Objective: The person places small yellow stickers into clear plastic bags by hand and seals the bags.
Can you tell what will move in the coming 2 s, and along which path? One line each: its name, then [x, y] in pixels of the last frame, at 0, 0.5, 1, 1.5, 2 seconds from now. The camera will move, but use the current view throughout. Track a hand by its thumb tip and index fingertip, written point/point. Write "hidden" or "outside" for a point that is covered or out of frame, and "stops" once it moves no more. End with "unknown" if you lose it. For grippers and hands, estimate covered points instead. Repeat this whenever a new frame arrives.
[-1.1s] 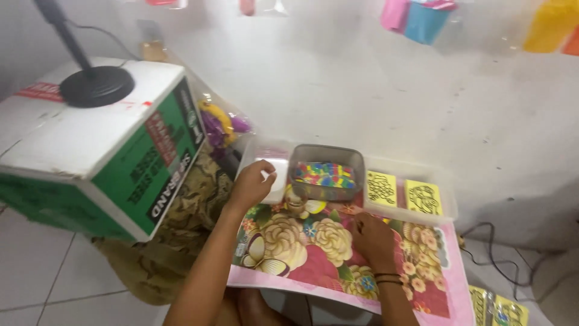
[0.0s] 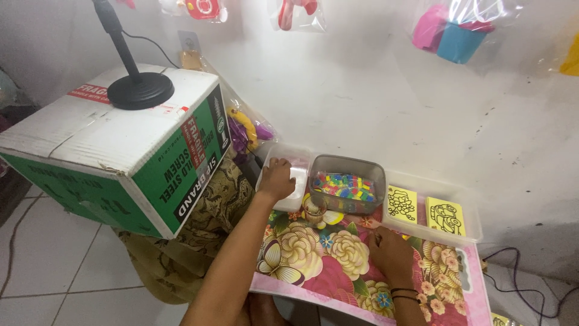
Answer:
small clear plastic bag: hidden [370, 172] [384, 239] [374, 240] [376, 240]
left hand: [290, 180]/[288, 171] [362, 174]/[365, 173] [373, 244]/[373, 238] [364, 247]/[372, 241] [357, 248]/[355, 219]
right hand: [373, 237]/[378, 244] [396, 238]/[392, 247] [415, 232]/[391, 238] [383, 239]/[380, 238] [401, 237]/[397, 236]

